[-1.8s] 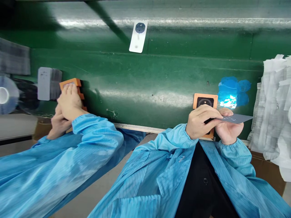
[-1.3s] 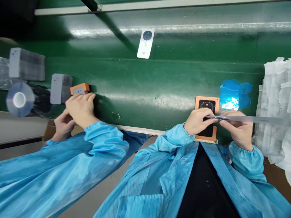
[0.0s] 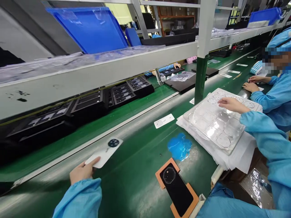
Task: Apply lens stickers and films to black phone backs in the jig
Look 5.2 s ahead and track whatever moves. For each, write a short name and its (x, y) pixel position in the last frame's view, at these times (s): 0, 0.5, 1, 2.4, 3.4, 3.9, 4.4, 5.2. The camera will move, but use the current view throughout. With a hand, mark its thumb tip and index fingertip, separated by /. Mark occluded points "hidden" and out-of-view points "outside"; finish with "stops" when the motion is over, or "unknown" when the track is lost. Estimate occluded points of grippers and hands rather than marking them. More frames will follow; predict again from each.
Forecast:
white phone back cover: hidden (129, 191) (125, 213) (111, 208) (120, 202) (121, 204) (124, 201) (131, 194)
round white camera lens piece: hidden (213, 100) hidden (162, 177) (161, 179) stops
right hand: (217, 106)/(218, 106) (208, 93)/(209, 91) unknown

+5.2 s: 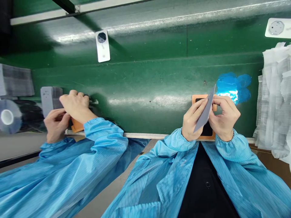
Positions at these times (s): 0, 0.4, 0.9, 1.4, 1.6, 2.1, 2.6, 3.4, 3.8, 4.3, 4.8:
white phone back cover: (206, 109) (191, 98) (199, 100) (205, 116) (208, 119) (207, 118) (206, 119) stops
left hand: (208, 119)/(212, 102) (189, 101)/(191, 95) (194, 103)/(197, 96) (199, 119)/(206, 111) (201, 121)/(209, 115) (198, 119)/(206, 113) (197, 117)/(203, 113) (193, 118)/(205, 111) (199, 118)/(205, 112) (195, 117)/(205, 111) (195, 119)/(205, 110)
right hand: (209, 103)/(206, 105) (218, 100)/(217, 101) (217, 97)/(214, 99) (241, 102)/(240, 101) (220, 121)/(212, 116) (218, 117)/(210, 113) (215, 116)/(204, 107) (212, 116)/(202, 104) (213, 116)/(202, 105) (211, 116)/(201, 105) (208, 116)/(201, 103)

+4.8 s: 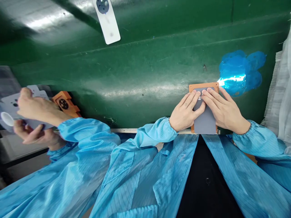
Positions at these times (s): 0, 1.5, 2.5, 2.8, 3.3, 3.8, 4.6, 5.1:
white phone back cover: (205, 113) (240, 104) (246, 106) (232, 96) (221, 87) outside stops
white phone back cover: (107, 19) (107, 19) (107, 19) (107, 19) (107, 19) (107, 19) (144, 42) (174, 60)
round white camera lens piece: hidden (208, 105) (219, 110) (211, 105) (208, 102) outside stops
left hand: (194, 112)/(206, 102) (209, 118)/(202, 92) (217, 115)/(211, 115) (209, 110)/(201, 110) (201, 105)/(194, 101) (151, 39)/(143, 36) unknown
right hand: (209, 109)/(200, 95) (240, 115)/(240, 109) (216, 112)/(220, 111) (209, 109)/(210, 103) (204, 103)/(202, 94) (225, 38)/(215, 48) outside outside

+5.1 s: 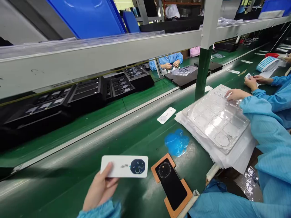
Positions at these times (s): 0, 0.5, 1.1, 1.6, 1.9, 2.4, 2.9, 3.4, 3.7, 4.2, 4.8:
white phone back cover: (124, 167) (127, 193) (129, 190) (131, 185) (136, 183) (129, 183) (128, 187) (133, 184) (134, 188) (139, 178) (147, 176)
round white camera lens piece: hidden (229, 93) (165, 168) (165, 170) (165, 170) (149, 173) stops
left hand: (114, 165)/(115, 161) (119, 188)/(118, 181) (119, 195)/(120, 180) (122, 190)/(124, 177) (128, 188)/(130, 175) (141, 179)/(143, 173) (155, 177)/(155, 175) (149, 177)/(158, 173) (148, 185)/(160, 167) (152, 186)/(158, 167) (163, 180)/(161, 163)
right hand: (224, 96)/(226, 96) (227, 92)/(229, 90) (163, 163)/(171, 170) (169, 164)/(176, 166) (171, 172)/(165, 167) (166, 173)/(157, 170) (164, 174)/(156, 170) (161, 174)/(157, 173) (160, 171)/(158, 171) (161, 170)/(158, 171) (163, 165)/(161, 169)

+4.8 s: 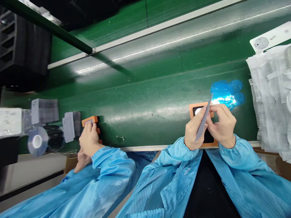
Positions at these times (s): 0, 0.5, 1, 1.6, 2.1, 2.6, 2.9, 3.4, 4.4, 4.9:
white phone back cover: (204, 118) (188, 113) (205, 126) (205, 126) (205, 127) (205, 123) (205, 123) (230, 113) (249, 53) (229, 47)
round white camera lens piece: (198, 112) (198, 112) hidden hidden hidden hidden hidden (216, 117) (239, 64) (218, 46)
left hand: (205, 125)/(206, 109) (187, 118)/(190, 108) (198, 127)/(207, 120) (196, 122)/(201, 117) (196, 123)/(202, 119) (195, 129)/(202, 121) (195, 131)/(202, 122) (210, 130)/(207, 124) (207, 123)/(202, 117) (193, 120)/(190, 125)
right hand: (208, 112)/(205, 114) (238, 100)/(240, 104) (217, 125)/(207, 122) (212, 121)/(203, 116) (205, 122)/(198, 112) (214, 128)/(205, 116) (214, 130)/(204, 118) (233, 117)/(232, 113) (231, 66)/(244, 44) (198, 129)/(194, 127)

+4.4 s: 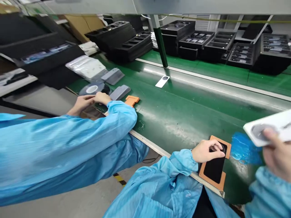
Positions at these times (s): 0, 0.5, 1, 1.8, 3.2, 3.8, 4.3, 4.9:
white phone back cover: (273, 128) (258, 117) (258, 117) (258, 117) hidden hidden hidden hidden
round white camera lens piece: (264, 131) (250, 111) (250, 111) (250, 111) hidden hidden hidden hidden
bunch of round blue films: (246, 149) (246, 149) (246, 149) (237, 149) (231, 181) (235, 192) (229, 188) (234, 202)
left hand: (227, 157)/(222, 151) (209, 150)/(204, 153) (231, 184)/(232, 168) outside (233, 195)/(244, 212) (229, 197)/(247, 214) (227, 192)/(244, 209) (238, 212)/(244, 209)
right hand: (263, 128)/(274, 121) (214, 159)/(211, 156) (236, 147)/(258, 143) (227, 146)/(234, 136) (230, 192)/(234, 175) (236, 213)/(256, 206) (232, 187)/(230, 170) (245, 216)/(242, 201)

